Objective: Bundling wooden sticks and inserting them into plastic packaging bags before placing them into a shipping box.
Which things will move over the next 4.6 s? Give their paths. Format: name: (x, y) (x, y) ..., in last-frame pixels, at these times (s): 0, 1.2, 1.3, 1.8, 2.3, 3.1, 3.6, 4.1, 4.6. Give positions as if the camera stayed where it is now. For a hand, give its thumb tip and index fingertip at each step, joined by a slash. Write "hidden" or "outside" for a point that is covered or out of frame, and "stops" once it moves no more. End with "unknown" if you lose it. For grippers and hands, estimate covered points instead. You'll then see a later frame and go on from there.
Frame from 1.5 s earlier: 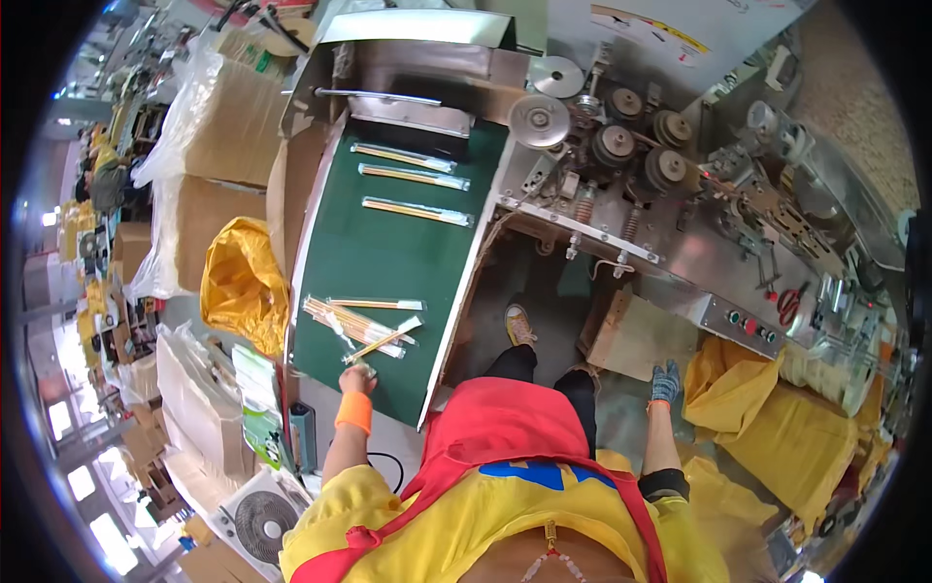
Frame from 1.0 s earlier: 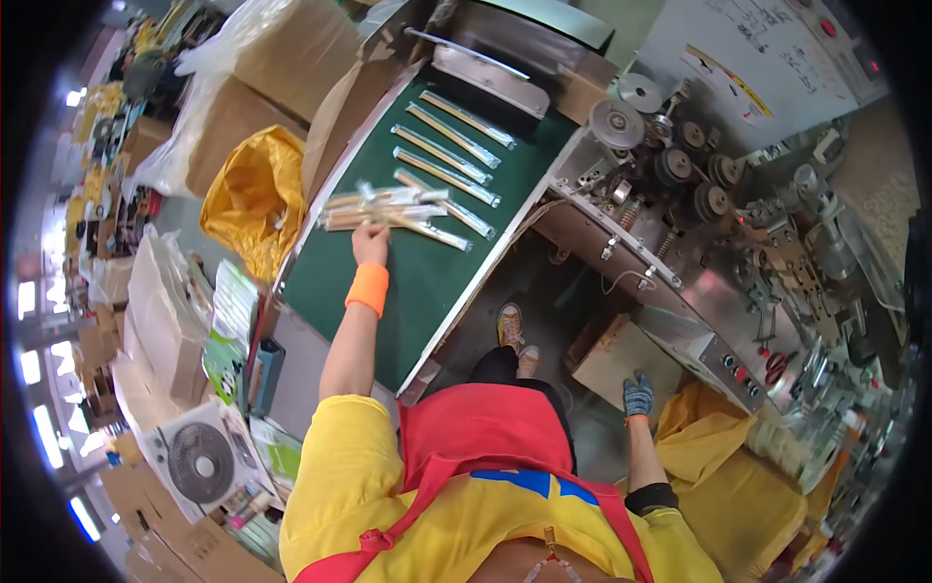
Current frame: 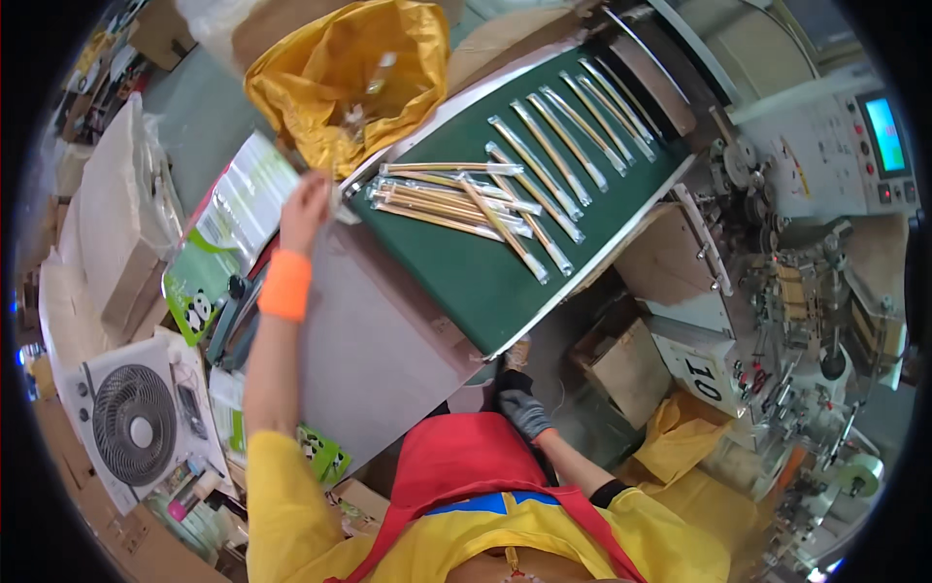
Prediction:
bundle of wrapped wooden chopsticks: (446, 201) (446, 201) (446, 201) (374, 231) (372, 295) (372, 295) (374, 308) (358, 360) (343, 357)
left hand: (326, 187)/(325, 174) (380, 403)/(364, 389) (377, 408)/(360, 396) (340, 564)/(320, 563) (261, 531)/(242, 520) outside outside unknown
right hand: (504, 403)/(504, 394) (429, 379)/(411, 370) (430, 379)/(413, 372) (405, 327)/(393, 313) (348, 152)/(349, 143) (350, 248)/(345, 215) (372, 308)/(370, 274) (361, 353)/(357, 324) (372, 345)/(367, 326)

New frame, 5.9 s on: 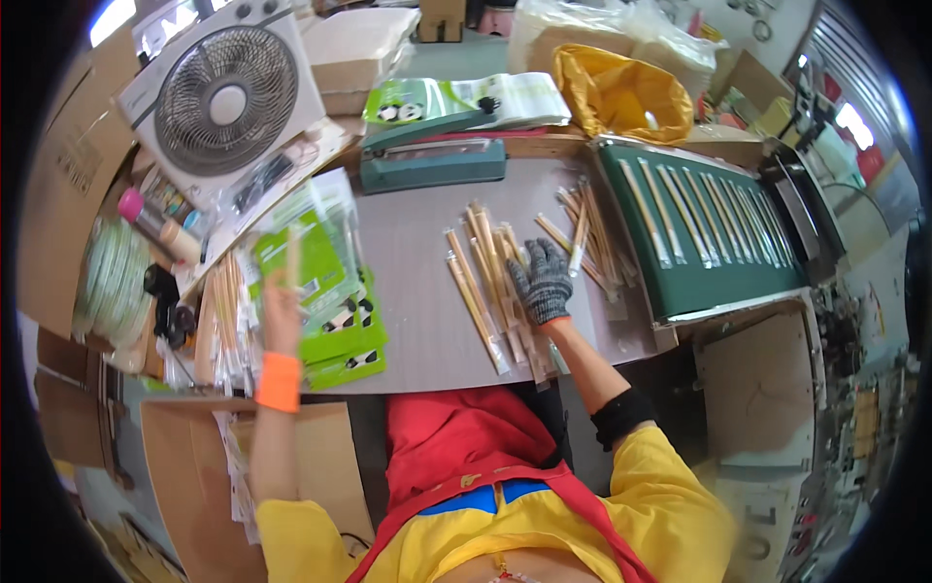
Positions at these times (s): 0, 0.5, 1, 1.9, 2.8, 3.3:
bundle of wrapped wooden chopsticks: (497, 289) (502, 277) (474, 279) (479, 292) (488, 291) (471, 301)
left hand: (289, 295)/(279, 276) (488, 300)/(468, 268) (444, 285)/(434, 261) (460, 301)/(446, 269) (463, 279)/(449, 255) (464, 256)/(466, 254)
right hand: (513, 264)/(532, 241) (523, 282)/(531, 274) (469, 313)/(490, 277) (695, 210)/(704, 185) (573, 227)/(586, 209) (461, 266)/(474, 252)

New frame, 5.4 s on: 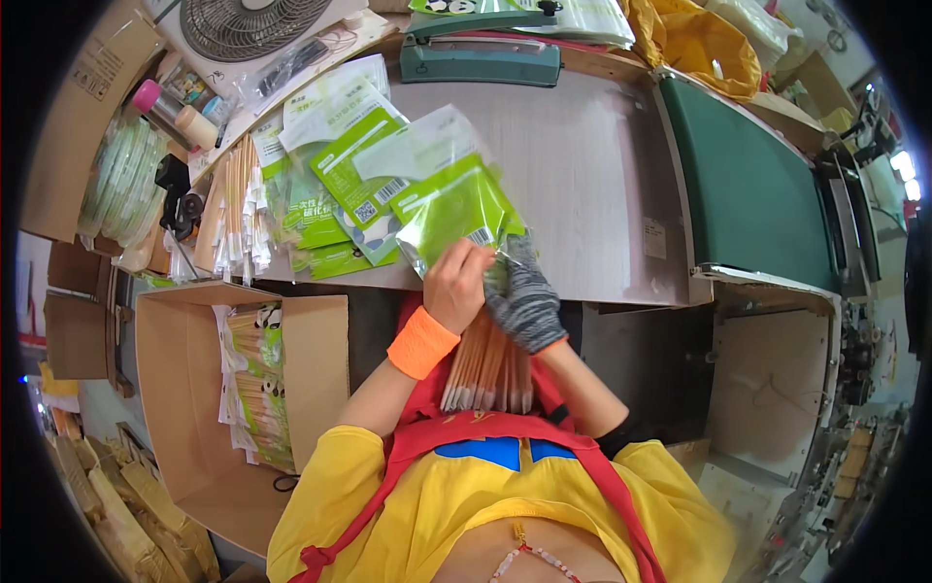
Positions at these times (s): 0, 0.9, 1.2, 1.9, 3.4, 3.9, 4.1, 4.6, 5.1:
bundle of wrapped wooden chopsticks: (489, 357) (501, 350) (517, 249) (269, 287) (254, 397) hidden hidden hidden hidden
green panda packaging bag: (444, 204) (514, 303) (516, 222) (268, 288) (253, 397) (248, 384) stops
bundle of wrapped wooden chopsticks: hidden (801, 228) (801, 228) (801, 228) (801, 228) (801, 228) (801, 228) (658, 141) (543, 138)
green panda packaging bag: (354, 157) (354, 157) (354, 157) (354, 157) (354, 157) (354, 157) (357, 162) (322, 175) (322, 175)
left hand: (486, 261)/(488, 259) (454, 388)/(445, 383) (432, 247)/(457, 253) (312, 389)/(301, 366) (278, 430)/(272, 435) (486, 237)/(491, 212) (479, 201)/(482, 168) (461, 194)/(457, 180) (496, 190)/(472, 160)
right hand: (490, 278)/(504, 250) (532, 381)/(524, 369) (586, 294)/(584, 292) (461, 381)/(448, 374) (455, 360)/(453, 350) (623, 291)/(636, 276) (646, 265)/(674, 254) (620, 206)/(641, 192) (545, 238)/(556, 222)

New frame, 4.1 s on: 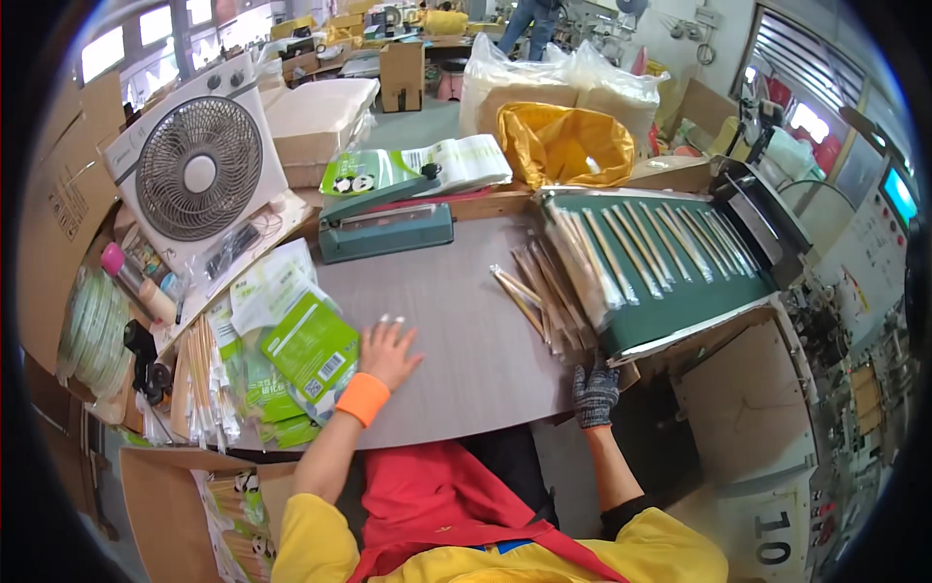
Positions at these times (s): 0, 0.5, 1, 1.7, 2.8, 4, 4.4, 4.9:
bundle of wrapped wooden chopsticks: (553, 291) (531, 275) (423, 328) (413, 339) (416, 338) (417, 340) (420, 338) (430, 332)
green panda packaging bag: (306, 341) (278, 354) stops
left hand: (414, 360)/(410, 331) (397, 358)/(391, 346) (425, 348)/(400, 326) (414, 353)/(405, 336) (412, 353)/(407, 339) (413, 353)/(407, 339) (418, 353)/(402, 333) (430, 361)/(407, 331)
right hand: (578, 370)/(600, 350) (540, 328)/(556, 309) (475, 379)/(481, 363) (449, 358)/(446, 338) (450, 357)/(448, 339) (448, 357)/(446, 340) (456, 357)/(454, 333) (660, 246)/(674, 232)

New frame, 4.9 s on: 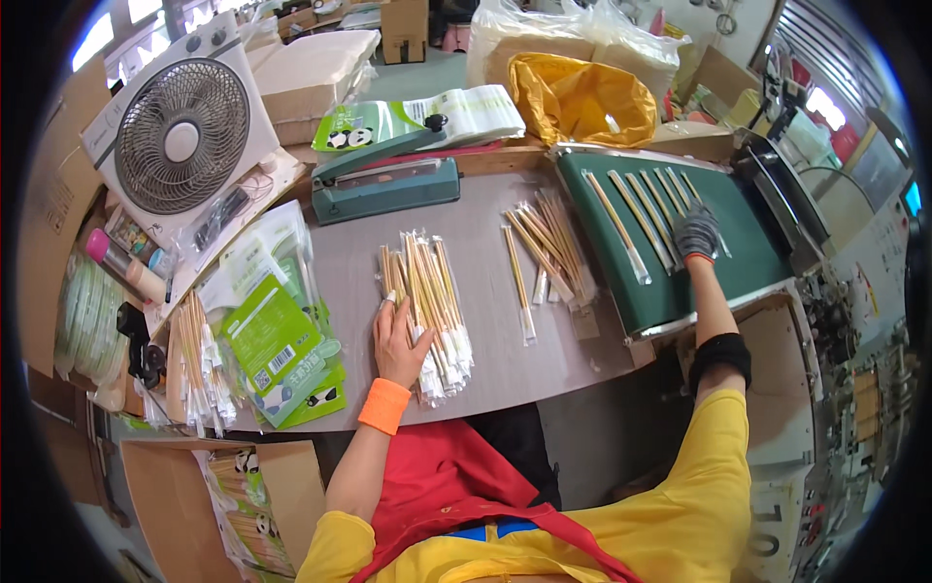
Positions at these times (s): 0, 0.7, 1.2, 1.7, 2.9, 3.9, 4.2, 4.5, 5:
bundle of wrapped wooden chopsticks: (428, 313) (450, 303) (432, 324) (445, 455) (440, 486) (438, 454) (447, 451) (431, 425) (422, 392)
green panda packaging bag: (268, 329) (268, 329) (268, 329) (268, 329) (351, 359) (401, 357) (438, 406) (422, 396) (419, 388)
green panda packaging bag: hidden hidden hidden hidden hidden (321, 368) (352, 342) stops
left hand: (428, 333)/(403, 301) (436, 293)/(404, 268) (443, 286)/(443, 281) (449, 449)/(431, 407) (413, 400)/(414, 398) (400, 438)/(402, 435) (420, 498)/(416, 494) (388, 446)/(400, 450) (420, 402)/(444, 382)
right hand: (676, 216)/(691, 202) (536, 227)/(547, 217) (437, 299)/(446, 282) (464, 432)/(463, 401) (448, 449)/(436, 433) (486, 422)/(485, 411) (502, 476)/(495, 465) (498, 450)/(487, 435) (486, 424)/(477, 410)

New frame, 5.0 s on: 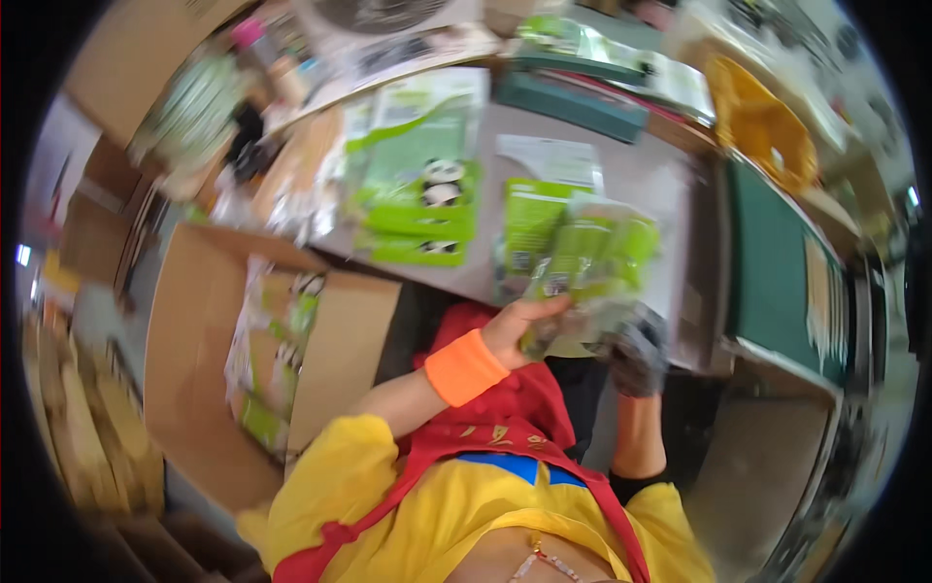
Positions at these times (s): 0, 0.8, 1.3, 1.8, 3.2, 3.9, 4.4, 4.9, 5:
bundle of wrapped wooden chopsticks: (585, 274) (275, 335) (283, 328) stops
green panda packaging bag: (585, 270) (275, 335) (283, 328) stops
green panda packaging bag: (542, 211) (542, 211) (542, 211) (549, 196) (526, 193) stops
bundle of wrapped wooden chopsticks: (823, 299) (823, 299) (823, 299) (823, 299) (733, 235) (710, 192) (696, 186) (708, 187) (688, 192)
left hand: (560, 288)/(582, 284) (286, 356)/(283, 356) (453, 276)/(451, 248) (575, 286)/(588, 257) (631, 250)/(638, 231) (602, 229)/(599, 202) (608, 236)/(608, 208) unknown
right hand: (613, 337)/(606, 323) (549, 328)/(542, 331) (595, 328)/(590, 324) (627, 319)/(626, 313) (692, 266)/(720, 263) (594, 271)/(617, 244) (599, 272)/(619, 247) (601, 273)/(621, 250) unknown

